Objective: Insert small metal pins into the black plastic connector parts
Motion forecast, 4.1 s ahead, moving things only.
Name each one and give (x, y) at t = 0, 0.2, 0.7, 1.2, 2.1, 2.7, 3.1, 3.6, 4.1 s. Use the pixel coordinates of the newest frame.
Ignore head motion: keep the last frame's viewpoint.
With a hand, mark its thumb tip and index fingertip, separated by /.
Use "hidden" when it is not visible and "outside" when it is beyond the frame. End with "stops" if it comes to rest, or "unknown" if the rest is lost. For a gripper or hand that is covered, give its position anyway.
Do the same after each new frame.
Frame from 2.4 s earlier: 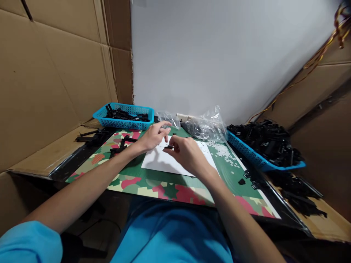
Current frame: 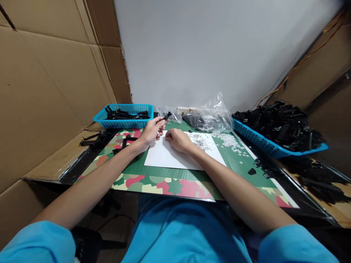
small metal pin: hidden hidden hidden (174, 134) (173, 132) (173, 122) (174, 121) (172, 127) (173, 126)
left hand: (168, 121)/(168, 123) (168, 121)/(168, 122) (169, 122)/(169, 123) (167, 123)/(167, 125) (169, 125)/(165, 129) (174, 124)/(173, 127) (175, 124)/(174, 127) (174, 124)/(170, 128) (175, 124)/(171, 129)
right hand: (169, 138)/(168, 140) (171, 135)/(170, 136) (171, 136)/(170, 138) (175, 135)/(174, 136) (172, 133)/(174, 133) (174, 124)/(176, 121) (174, 123)/(178, 120) (172, 127)/(175, 124) (173, 126)/(174, 127)

